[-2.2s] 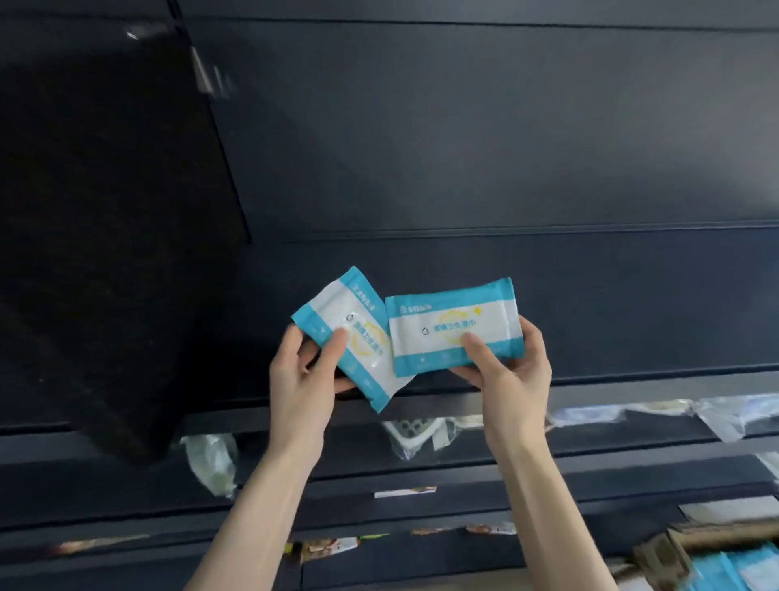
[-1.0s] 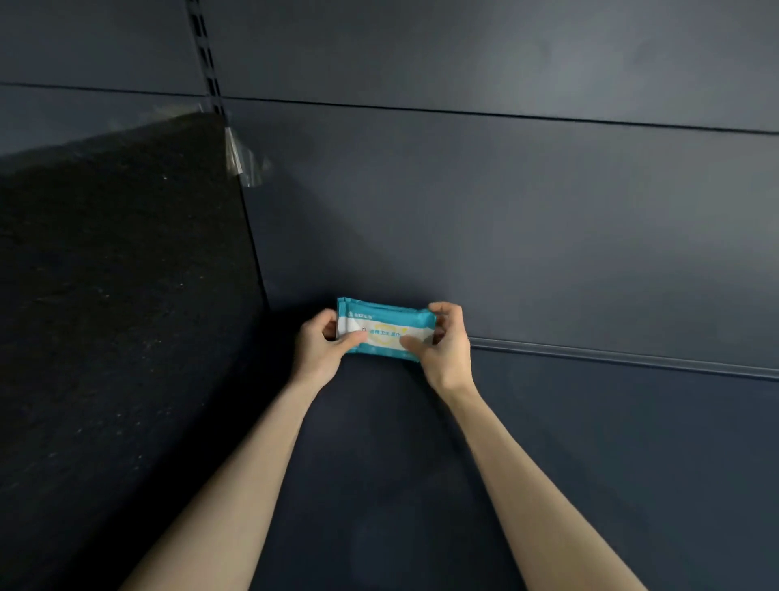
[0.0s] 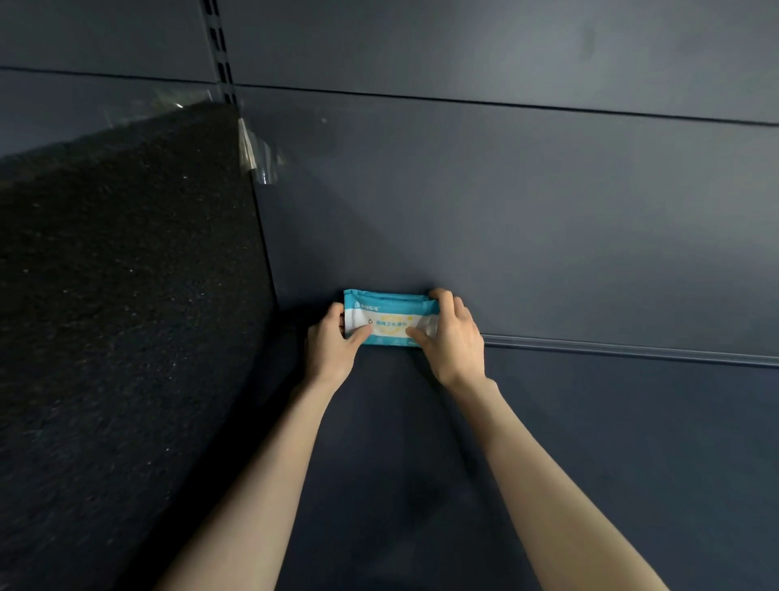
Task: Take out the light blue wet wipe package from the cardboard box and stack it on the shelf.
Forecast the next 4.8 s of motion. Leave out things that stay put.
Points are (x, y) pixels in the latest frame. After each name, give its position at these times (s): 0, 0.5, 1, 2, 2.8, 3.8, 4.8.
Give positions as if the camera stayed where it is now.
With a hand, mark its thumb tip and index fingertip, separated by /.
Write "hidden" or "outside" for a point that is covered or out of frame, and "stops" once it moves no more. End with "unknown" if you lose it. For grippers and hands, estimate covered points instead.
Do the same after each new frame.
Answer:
left hand: (371, 328)/(352, 321) (396, 324)/(393, 296) outside outside outside outside outside
right hand: (412, 327)/(432, 294) (479, 334)/(490, 313) outside outside outside outside outside

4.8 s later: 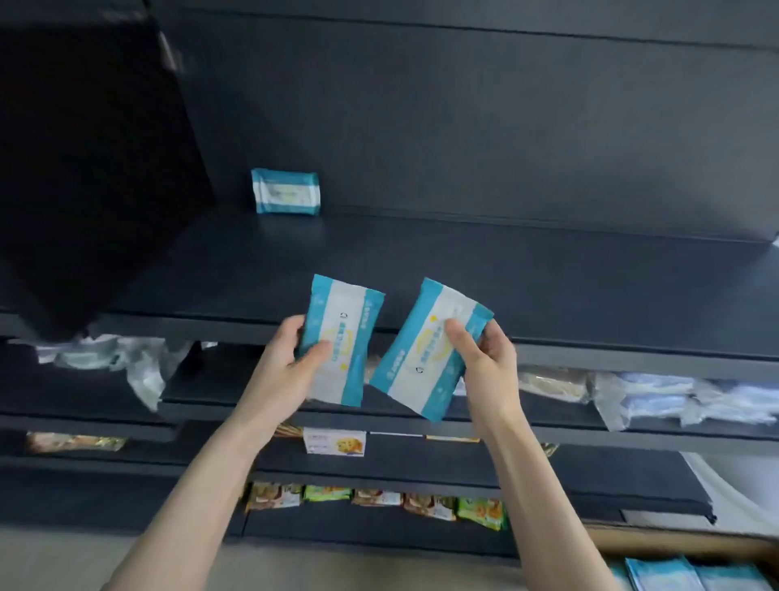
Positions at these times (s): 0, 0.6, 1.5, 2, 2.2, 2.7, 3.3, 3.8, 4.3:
light blue wet wipe pack: (340, 340) (254, 224) hidden hidden hidden hidden hidden hidden hidden
light blue wet wipe pack: (431, 349) (320, 224) (278, 197) stops
left hand: (329, 337)/(327, 319) (234, 212)/(228, 209) (260, 193)/(254, 178) (266, 196)/(251, 180) (266, 196)/(249, 177) (261, 175)/(249, 152) (407, 355)/(420, 344) outside (695, 580)/(703, 564)
right hand: (450, 321)/(449, 320) (332, 220)/(338, 214) (288, 196)/(304, 190) (293, 199)/(307, 167) (293, 198)/(304, 166) (303, 172)/(317, 160) (457, 393)/(470, 381) outside outside

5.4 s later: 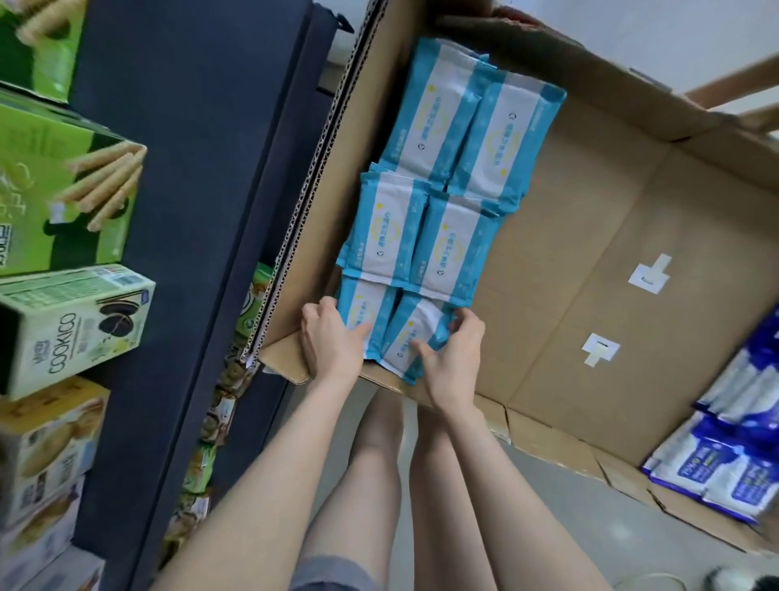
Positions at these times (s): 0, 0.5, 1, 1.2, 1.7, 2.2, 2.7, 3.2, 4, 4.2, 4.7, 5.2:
light blue wet wipe pack: (365, 314) (349, 384) outside outside hidden hidden hidden hidden hidden hidden hidden hidden
light blue wet wipe pack: (416, 335) (443, 380) outside outside hidden hidden hidden hidden hidden hidden hidden hidden
left hand: (367, 319)/(337, 308) (341, 388)/(343, 382) outside outside unknown
right hand: (414, 338)/(452, 310) (456, 391)/(475, 382) outside outside unknown

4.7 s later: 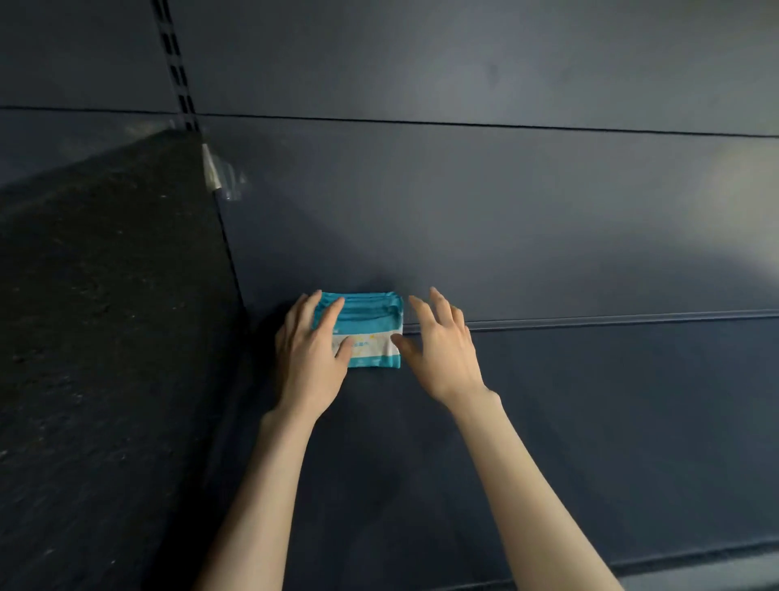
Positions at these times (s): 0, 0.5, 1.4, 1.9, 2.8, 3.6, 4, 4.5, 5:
light blue wet wipe pack: outside outside outside outside outside outside outside (518, 563) (375, 390)
light blue wet wipe pack: hidden outside outside outside outside outside outside (648, 569) (448, 405)
left hand: (347, 340)/(333, 301) (649, 527)/(625, 476) outside outside outside outside outside (498, 557)/(498, 569) (350, 376)/(350, 373)
right hand: (396, 331)/(412, 289) (703, 541)/(707, 505) outside outside outside outside outside (672, 556)/(674, 541) (470, 394)/(481, 383)

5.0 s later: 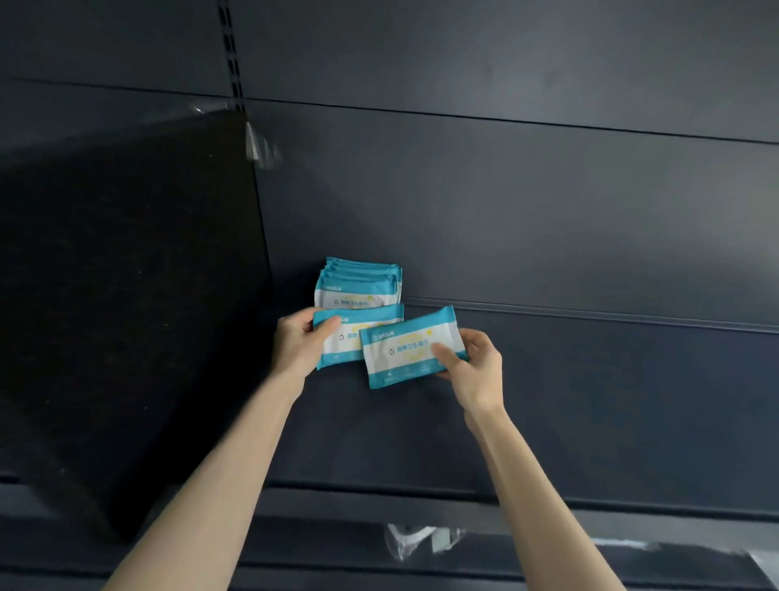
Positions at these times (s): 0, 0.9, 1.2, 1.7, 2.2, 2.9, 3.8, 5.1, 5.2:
light blue wet wipe pack: (413, 347) (351, 313) (354, 313) (357, 312) (355, 312) stops
left hand: (338, 318)/(338, 316) (344, 311)/(334, 287) (345, 311)/(317, 275) (344, 320)/(331, 283) (343, 320)/(329, 287) (453, 330)/(451, 307) outside outside outside
right hand: (436, 345)/(446, 336) (367, 319)/(390, 306) (365, 322)/(403, 280) (368, 320)/(402, 268) (370, 318)/(391, 272) (513, 360)/(531, 341) outside outside outside

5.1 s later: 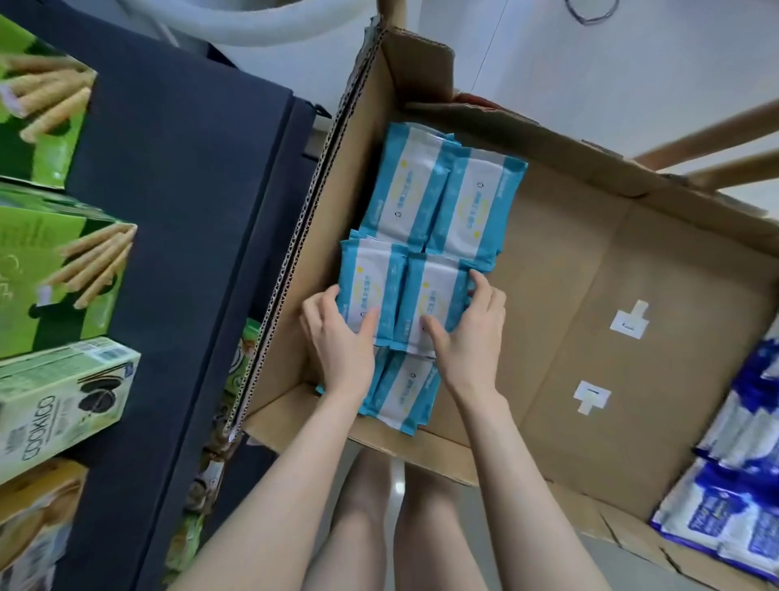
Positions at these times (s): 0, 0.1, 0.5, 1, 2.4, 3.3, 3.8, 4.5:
light blue wet wipe pack: (370, 290) (371, 289) (367, 307) outside hidden hidden hidden hidden
light blue wet wipe pack: (433, 303) (433, 302) (430, 321) outside hidden hidden hidden hidden
left hand: (373, 306)/(340, 285) (376, 306)/(342, 288) (369, 316)/(356, 310) outside unknown
right hand: (426, 315)/(470, 272) (426, 315)/(471, 272) (431, 314)/(446, 328) outside unknown

